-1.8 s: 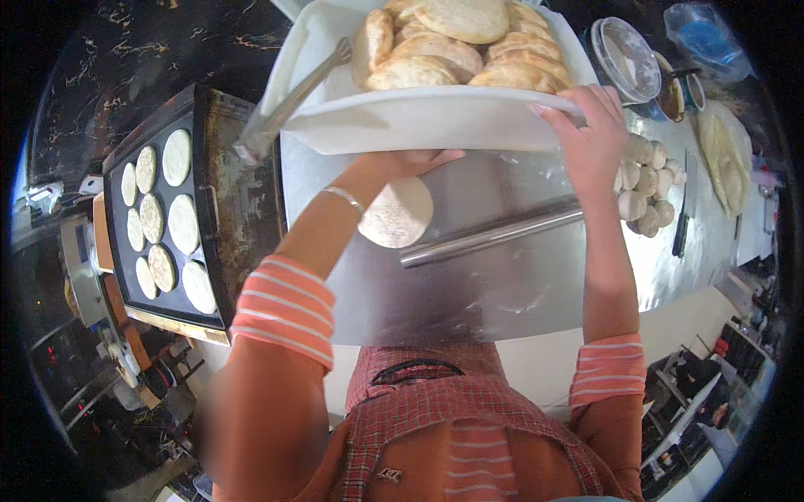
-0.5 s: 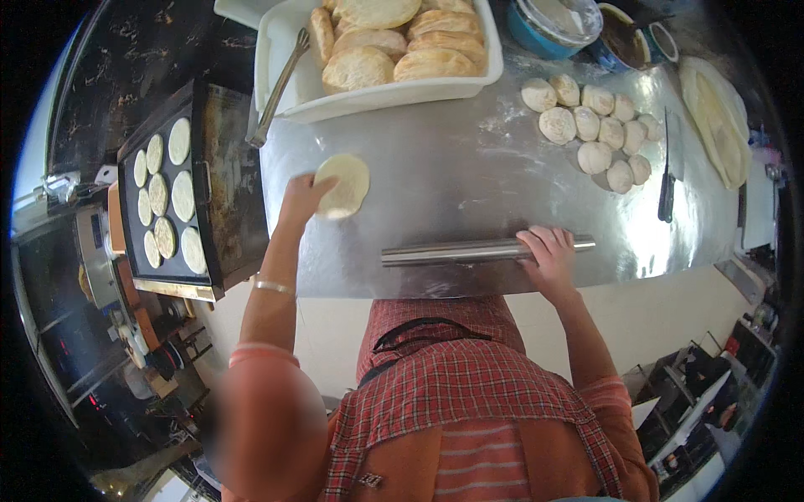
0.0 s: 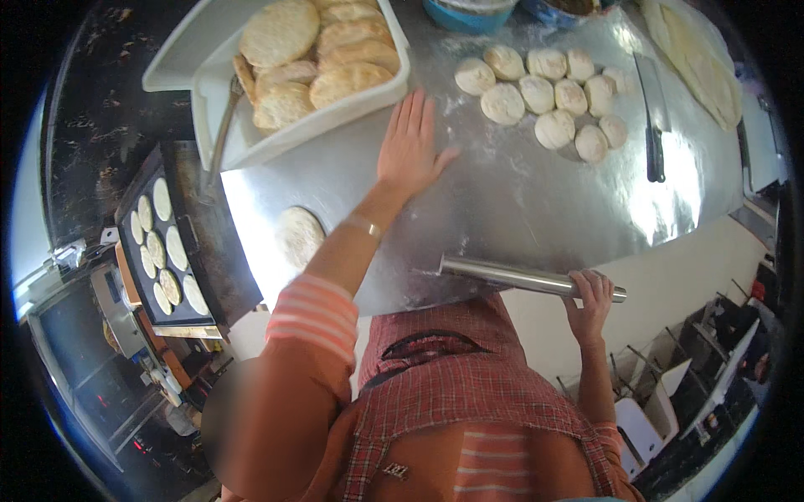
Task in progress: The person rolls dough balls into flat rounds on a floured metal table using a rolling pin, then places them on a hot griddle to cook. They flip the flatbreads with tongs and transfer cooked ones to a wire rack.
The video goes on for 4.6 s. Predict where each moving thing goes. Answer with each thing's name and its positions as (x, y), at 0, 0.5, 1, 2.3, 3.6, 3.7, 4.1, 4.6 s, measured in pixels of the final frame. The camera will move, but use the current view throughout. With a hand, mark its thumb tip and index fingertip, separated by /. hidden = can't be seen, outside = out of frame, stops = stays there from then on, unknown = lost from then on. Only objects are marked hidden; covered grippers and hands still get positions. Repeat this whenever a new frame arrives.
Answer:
steel rolling pin: (534, 279) (564, 303) (580, 226) (470, 169) stops
flat dough round: (300, 237) (300, 237) (300, 237) (305, 255) (318, 249) (321, 245) (332, 250) (330, 242)
left hand: (454, 153)/(424, 104) (426, 282)/(408, 224) (445, 185)/(432, 141) (323, 238)/(316, 225) (323, 232)/(312, 215) (318, 227)/(304, 211) (335, 218)/(326, 216) (343, 209)/(330, 201)
right hand: (564, 293)/(571, 272) (588, 320)/(599, 303) (594, 276)/(612, 260) outside (459, 232)/(474, 196) (460, 233)/(475, 197) (428, 230)/(434, 192) (368, 242)/(341, 213)

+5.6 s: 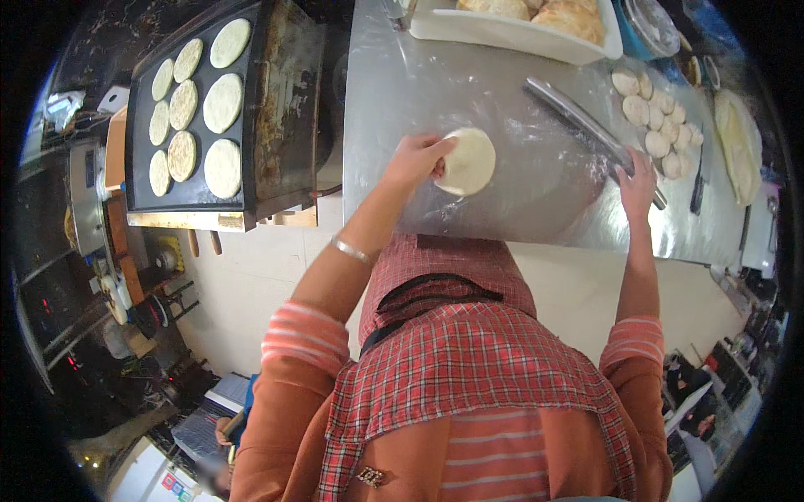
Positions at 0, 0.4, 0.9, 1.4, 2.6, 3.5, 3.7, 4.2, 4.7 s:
steel rolling pin: (601, 136) (453, 180) (465, 155) (438, 134) (452, 178) (438, 161) (446, 196) (426, 118) (442, 177)
flat dough round: (464, 161) (447, 133) (447, 133) (447, 133) (440, 164) (437, 137) (450, 141) (429, 133) (438, 141)
left hand: (457, 143)/(455, 153) (397, 172)/(384, 142) (449, 117)/(438, 90) (393, 103)/(374, 78) (441, 142)/(425, 132) (426, 117)/(402, 100) (446, 134)/(436, 143) (378, 87)/(354, 66) (431, 118)/(418, 118)
right hand: (620, 168)/(627, 144) (487, 204)/(495, 168) (506, 168)/(503, 140) (466, 113)/(488, 74) (500, 194)/(497, 167) (491, 175)/(488, 150) (497, 193)/(489, 172) (459, 95)/(480, 67) (494, 184)/(488, 161)

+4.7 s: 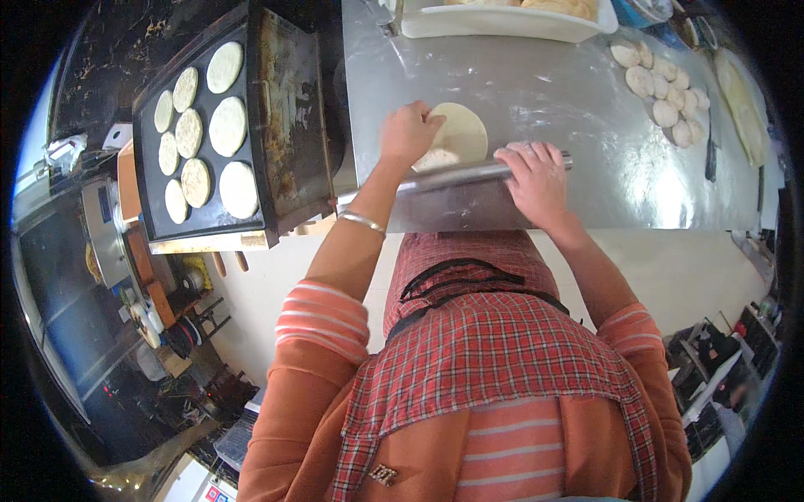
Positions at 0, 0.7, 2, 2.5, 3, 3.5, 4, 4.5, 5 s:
steel rolling pin: (457, 177) (423, 111) (431, 156) (469, 217) (418, 114) (457, 189) (443, 185) (435, 170) (457, 223)
flat dough round: (448, 141) (429, 133) (429, 133) (435, 150) (428, 129) (436, 141) (432, 142) (432, 142) (428, 161)
left hand: (439, 117)/(426, 119) (380, 82)/(351, 62) (394, 143)/(368, 120) (419, 154)/(417, 164) (364, 78)/(333, 65) (425, 126)/(410, 121) (391, 189)/(368, 166) (415, 155)/(387, 124) (401, 181)/(398, 182)
right hand: (510, 175)/(501, 154) (446, 85)/(467, 53) (466, 149)/(478, 110) (510, 201)/(497, 187) (452, 80)/(466, 48) (504, 180)/(496, 164) (476, 188)/(487, 152) (487, 180)/(489, 150) (504, 204)/(493, 190)

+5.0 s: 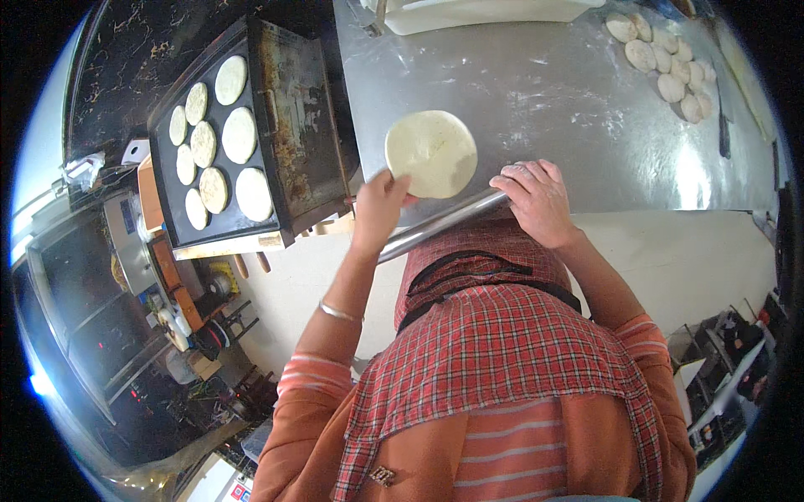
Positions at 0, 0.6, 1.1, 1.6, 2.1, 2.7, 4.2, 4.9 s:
steel rolling pin: (462, 213) (427, 158) (530, 86) (554, 82) stops
flat dough round: (431, 154) (432, 143) (429, 142) (434, 157) (245, 210) (186, 223) (180, 217) (180, 217)
piece of dough: (639, 55) (639, 55) (639, 55) (639, 55) hidden hidden (627, 56) (543, 109)
left hand: (406, 175)/(405, 177) (397, 143)/(360, 127) (404, 125)/(372, 104) (427, 162)/(415, 149) (243, 220)/(239, 218) (197, 232)/(193, 229) (369, 153)/(342, 136) (447, 124)/(428, 99)
right hand: (511, 192)/(499, 179) (473, 153)/(478, 115) (586, 136)/(594, 110) (462, 150)/(452, 111) (253, 193)/(249, 186) (240, 134)/(232, 131) (630, 51)/(640, 46) (546, 123)/(536, 72)

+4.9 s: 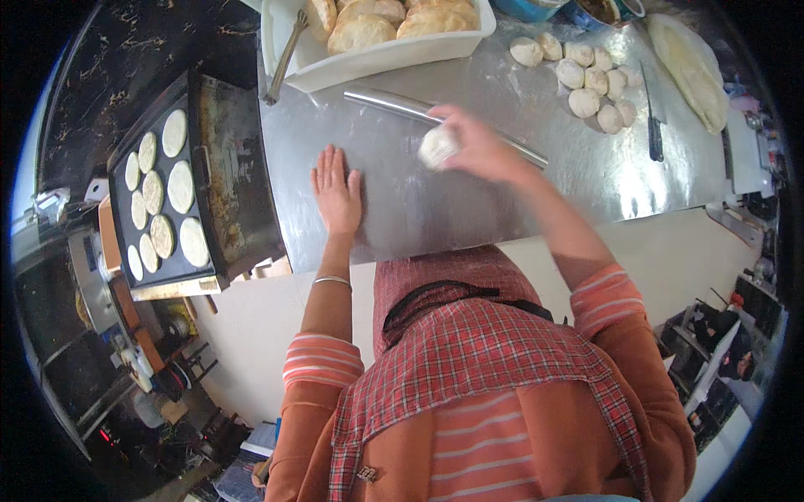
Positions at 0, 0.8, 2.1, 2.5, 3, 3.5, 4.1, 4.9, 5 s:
steel rolling pin: (450, 120) (416, 76) (426, 76) stops
piece of dough: (438, 148) (426, 177) (409, 193) (398, 159) (419, 159) (384, 148) (391, 154) (362, 193) (362, 194)
left hand: (355, 171)/(338, 149) (425, 152)/(406, 123) (406, 182)/(392, 178) (391, 179)/(392, 177) (421, 168)/(403, 166) (389, 170)/(389, 172) (395, 132)/(395, 118) (363, 196)/(362, 168) (361, 197)/(357, 171)
right hand: (444, 161)/(432, 113) (481, 78)/(470, 53) (449, 151)/(458, 113) (384, 161)/(390, 120) (503, 194)/(530, 155) (402, 148)/(405, 111) (395, 258)/(366, 219) (461, 96)/(455, 65) (462, 97)/(455, 66)

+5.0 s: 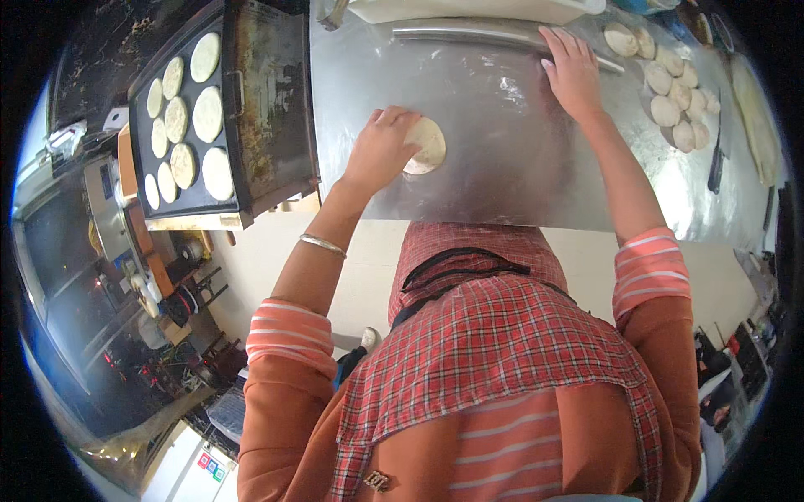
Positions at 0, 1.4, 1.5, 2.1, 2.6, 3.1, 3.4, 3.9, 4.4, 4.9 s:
steel rolling pin: (509, 34) (472, 154) (472, 156) (453, 149) (451, 190) (420, 131) (437, 169) (427, 177) (420, 158) (438, 205)
piece of dough: (421, 146) (470, 130) (462, 140) (447, 144) (420, 159) (416, 141) stops
left hand: (415, 147)/(416, 118) (466, 114)/(451, 90) (449, 127)/(444, 119) (410, 130)/(381, 104) (398, 170)/(386, 167) (374, 111)/(343, 93) (416, 134)/(387, 109) (379, 171)/(354, 157) (399, 141)/(364, 118) (390, 165)/(389, 165)
right hand: (543, 64)/(543, 31) (517, 149)/(511, 118) (524, 160)/(515, 130) (475, 125)/(482, 82) (496, 186)/(486, 161) (437, 108)/(446, 64) (488, 177)/(477, 150) (464, 166)/(466, 137) (454, 153)/(454, 116) (482, 190)/(467, 175)

